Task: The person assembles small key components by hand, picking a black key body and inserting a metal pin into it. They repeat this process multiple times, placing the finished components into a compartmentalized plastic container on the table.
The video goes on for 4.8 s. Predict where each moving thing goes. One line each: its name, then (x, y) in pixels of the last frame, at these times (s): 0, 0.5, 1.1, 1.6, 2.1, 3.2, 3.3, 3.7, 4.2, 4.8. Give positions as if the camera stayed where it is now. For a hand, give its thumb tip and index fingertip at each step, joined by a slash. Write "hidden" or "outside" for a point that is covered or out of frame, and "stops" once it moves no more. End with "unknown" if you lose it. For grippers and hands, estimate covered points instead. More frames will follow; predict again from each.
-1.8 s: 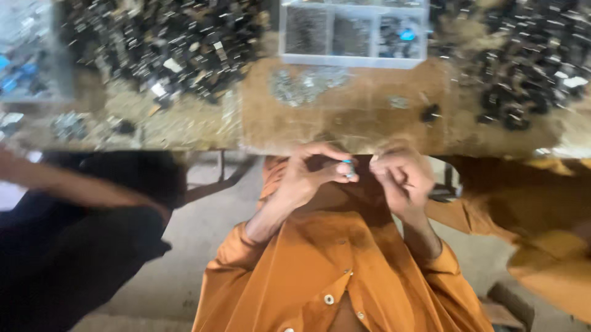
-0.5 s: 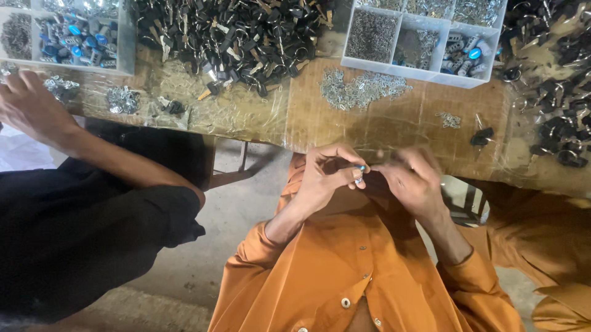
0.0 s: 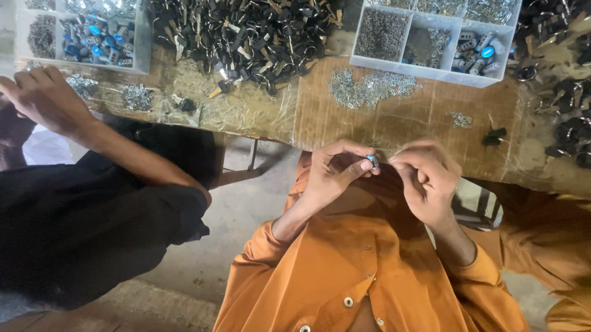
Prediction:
blue-capped lock cylinder: (372, 162) (358, 195) (317, 154) (297, 157) (344, 161) (373, 185) (376, 179) (409, 192) (401, 190) (411, 173)
left hand: (369, 165)/(374, 153) (354, 186)/(355, 176) (311, 151)/(312, 144) (293, 155)/(292, 147) (339, 161)/(340, 151) (376, 187)/(375, 177) (376, 180)/(377, 169) (401, 191)/(407, 182) (401, 193)/(402, 184) (405, 177)/(413, 162)
right hand: (397, 158)/(395, 158) (360, 180)/(366, 162) (349, 156)/(365, 140) (353, 147)/(361, 124) (372, 162)/(372, 159) (427, 162)/(429, 155) (451, 154)/(459, 135) (426, 194)/(428, 191) (430, 180)/(446, 162) (437, 180)/(439, 178)

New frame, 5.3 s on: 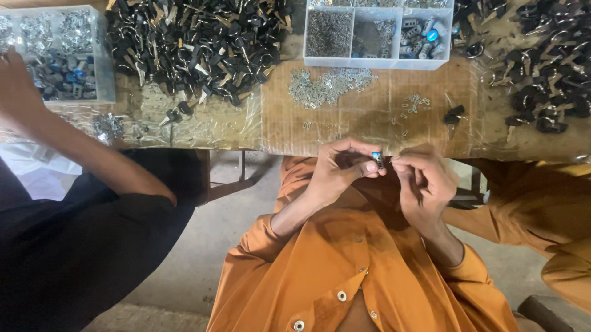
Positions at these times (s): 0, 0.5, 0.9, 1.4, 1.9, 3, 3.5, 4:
blue-capped lock cylinder: (378, 160) (382, 198) (377, 165) (358, 160) (378, 162) (371, 169) (368, 175) (370, 167)
black-headed keys on ring: (453, 115) (453, 115) (453, 115) (453, 115) (453, 115) (453, 115) (469, 118) (466, 153)
left hand: (374, 167)/(377, 151) (377, 198)/(383, 186) (372, 170)/(376, 157) (356, 161)/(357, 150) (371, 168)/(375, 152) (365, 171)/(370, 162) (363, 176)/(368, 168) (368, 166)/(371, 161)
right hand: (397, 160)/(398, 156) (386, 198)/(398, 180) (404, 157)/(405, 155) (428, 152)/(433, 150) (409, 163)/(406, 161) (462, 132)/(474, 124) (461, 131)/(470, 109) (471, 157)/(483, 161)

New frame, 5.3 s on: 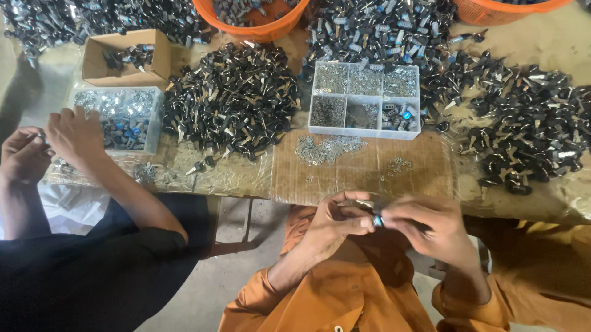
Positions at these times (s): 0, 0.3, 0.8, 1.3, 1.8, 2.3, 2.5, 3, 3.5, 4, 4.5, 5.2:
blue-capped lock cylinder: (378, 220) (458, 169) hidden hidden hidden hidden hidden hidden hidden hidden hidden hidden
blue-capped lock cylinder: hidden hidden hidden (388, 128) (327, 114) (320, 90) (327, 91) (327, 95) stops
left hand: (360, 219)/(368, 197) (320, 202)/(345, 201) (293, 206)/(306, 203) (315, 199)/(321, 189) (326, 102)/(333, 103) (322, 78)/(329, 78) (324, 91)/(329, 80) (324, 97)/(326, 86) stops
right hand: (397, 228)/(394, 223) (466, 190)/(470, 175) (428, 112)/(419, 106) (392, 128)/(384, 123) (347, 107)/(342, 102) (325, 106)/(324, 105) (329, 106)/(331, 104) (337, 93)/(345, 74) (336, 94)/(347, 87) stops

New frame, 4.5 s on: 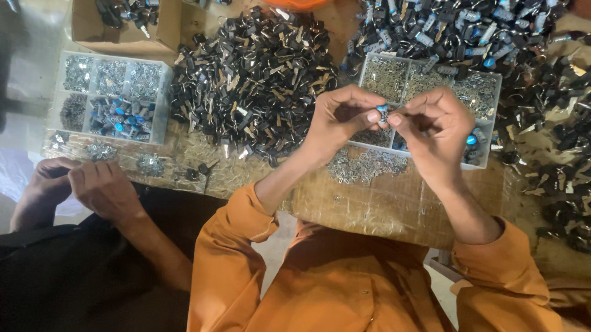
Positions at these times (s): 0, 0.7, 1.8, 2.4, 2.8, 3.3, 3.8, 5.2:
right hand: (394, 114)/(408, 110) (396, 114)/(410, 103) (397, 114)/(418, 107) (396, 112)/(416, 104) (397, 114)/(421, 96) (395, 113)/(415, 107) (395, 113)/(413, 108) (399, 112)/(398, 110)

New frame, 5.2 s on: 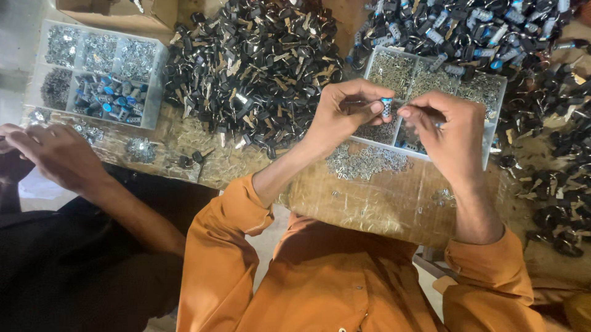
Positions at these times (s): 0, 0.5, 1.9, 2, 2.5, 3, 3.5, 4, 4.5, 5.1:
blue-capped lock cylinder: (387, 108) (389, 114) (392, 115) (393, 114) (391, 114) (395, 119) (387, 108) (387, 113) (392, 120) (309, 174)
left hand: (380, 106)/(390, 94) (381, 113)/(393, 101) (387, 120)/(390, 107) (389, 120)/(390, 108) (387, 120)/(390, 108) (386, 122)/(397, 106) (380, 111)/(389, 96) (381, 114)/(386, 103) (384, 124)/(392, 111) (305, 169)/(303, 170)
right hand: (406, 109)/(405, 107) (403, 109)/(421, 94) (406, 108)/(433, 103) (406, 107)/(431, 106) (405, 108)/(425, 109) (388, 120)/(397, 117) (407, 107)/(403, 101) (401, 111)/(415, 91) (474, 100)/(487, 72) (558, 210)/(571, 194)

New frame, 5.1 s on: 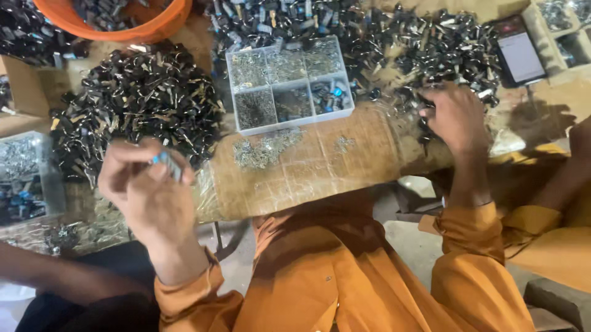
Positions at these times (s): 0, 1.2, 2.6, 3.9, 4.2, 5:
blue-capped lock cylinder: (168, 165) (233, 218) (316, 218) (280, 223) (293, 221) (321, 228)
black-headed keys on ring: (426, 103) (378, 147) (373, 154) stops
left hand: (162, 163)/(160, 164) (228, 217)/(222, 212) (310, 218)/(313, 209) (275, 223)/(276, 216) (291, 221)/(293, 210) (319, 225)/(318, 222)
right hand: (426, 112)/(426, 95) (398, 156)/(387, 149) (337, 211)/(336, 207) (302, 211)/(301, 207) (300, 213)/(299, 217) (332, 202)/(336, 182)

